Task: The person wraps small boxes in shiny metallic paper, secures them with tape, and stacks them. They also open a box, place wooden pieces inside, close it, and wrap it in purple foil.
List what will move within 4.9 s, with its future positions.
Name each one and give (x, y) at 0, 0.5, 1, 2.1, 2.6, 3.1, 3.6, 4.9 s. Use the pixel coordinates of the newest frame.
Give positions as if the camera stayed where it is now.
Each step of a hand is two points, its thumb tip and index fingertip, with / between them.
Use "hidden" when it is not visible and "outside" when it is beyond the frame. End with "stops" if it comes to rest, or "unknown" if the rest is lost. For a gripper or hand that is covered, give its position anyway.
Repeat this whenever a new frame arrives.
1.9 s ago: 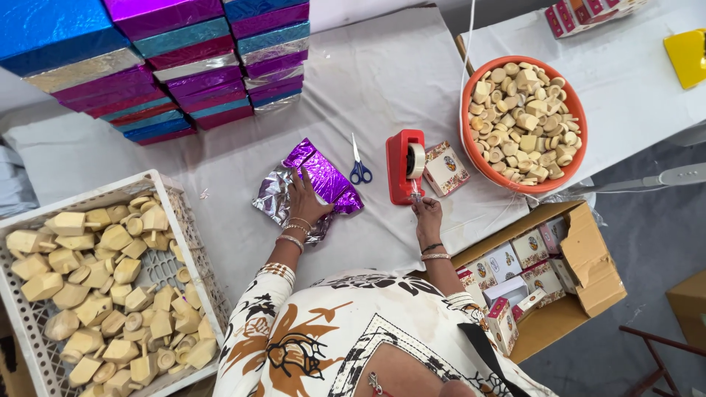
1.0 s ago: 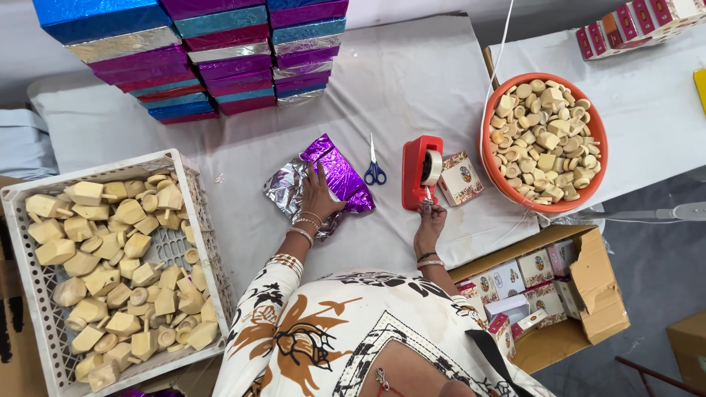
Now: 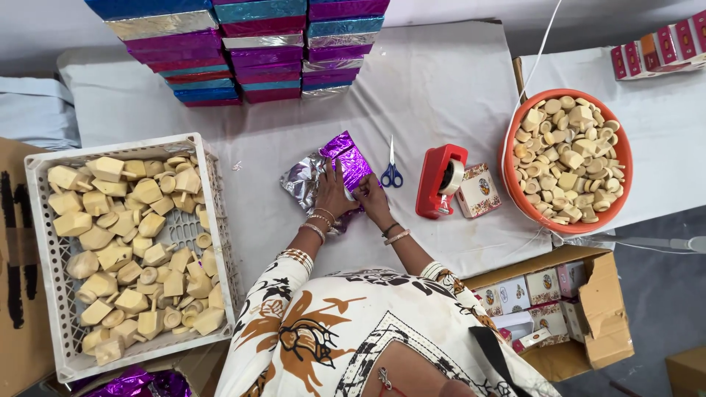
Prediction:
left hand: (359, 205)/(335, 158) (360, 204)/(337, 157) (360, 204)/(336, 158) (339, 172)/(341, 152) stops
right hand: (354, 190)/(362, 182) (352, 191)/(360, 183) (357, 189)/(364, 178) (358, 186)/(350, 166) (367, 195)/(363, 186) (461, 202)/(463, 202) (455, 203)/(452, 204) (424, 223)/(425, 222)

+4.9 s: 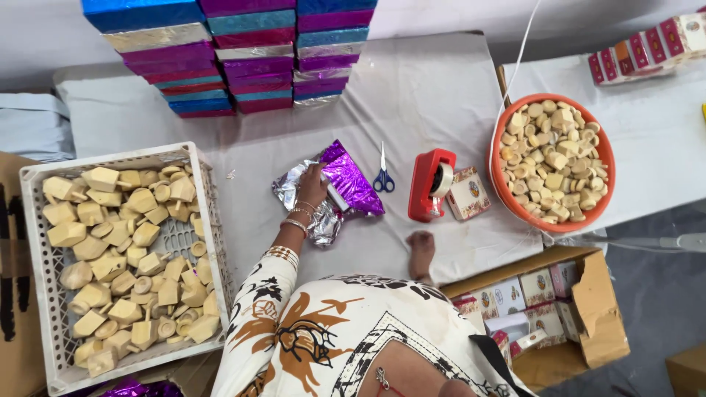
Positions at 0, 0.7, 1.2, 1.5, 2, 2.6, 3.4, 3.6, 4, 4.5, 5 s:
left hand: (328, 183)/(325, 165) (333, 175)/(326, 166) (331, 173)/(327, 168) (330, 172)/(327, 168) (330, 172)/(327, 166) (309, 216)/(282, 209) (333, 200)/(321, 177) (334, 200)/(321, 175) (344, 207)/(326, 175) (351, 214)/(334, 182) (328, 236)/(310, 221)
right hand: (416, 232)/(418, 231) (343, 177)/(343, 176) (335, 184)/(337, 183) (333, 182)/(337, 181) (336, 181)/(342, 172) (342, 192)/(341, 168) (335, 202)/(336, 175) (336, 202)/(336, 174) (345, 194)/(339, 168) (334, 180)/(327, 172) (332, 191)/(326, 170)

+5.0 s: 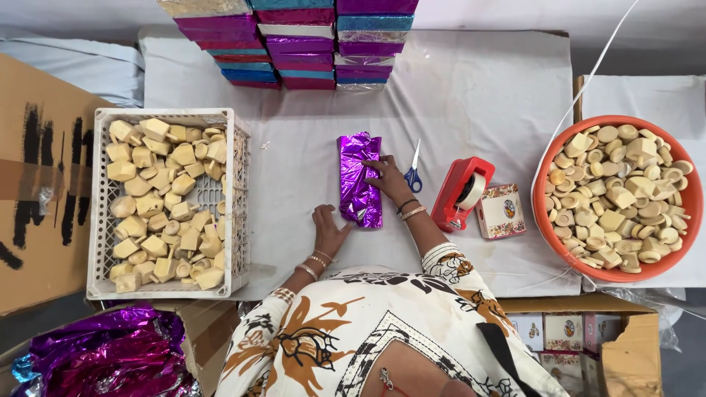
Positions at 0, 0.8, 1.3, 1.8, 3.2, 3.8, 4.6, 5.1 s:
left hand: (351, 225)/(336, 207) (344, 231)/(346, 226) (362, 189)/(357, 162) (365, 196)/(368, 168) (365, 207)/(365, 171) (365, 208)/(368, 172) (358, 185)/(357, 180) (361, 185)/(364, 182)
right hand: (364, 182)/(363, 160) (362, 182)/(362, 160) (366, 185)/(364, 159) (374, 175)/(375, 152) (367, 175)/(373, 153) (369, 175)/(375, 151) (357, 207)/(360, 187) (348, 221)/(347, 203)

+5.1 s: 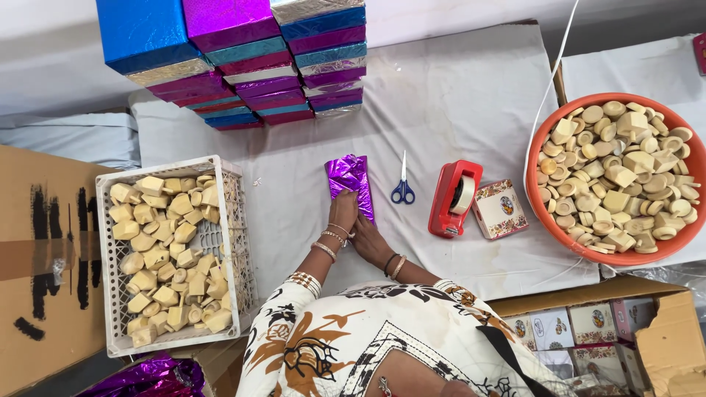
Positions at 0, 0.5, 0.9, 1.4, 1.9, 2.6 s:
left hand: (355, 197)/(357, 194) (363, 202)/(362, 188) (360, 207)/(364, 188) (365, 228)/(366, 203) (355, 233)/(352, 231) (367, 216)/(361, 172)
right hand: (346, 236)/(343, 218) (349, 244)/(343, 229) (365, 189)/(365, 186) (356, 193)/(350, 178) (359, 208)/(349, 177) (363, 210)/(360, 176)

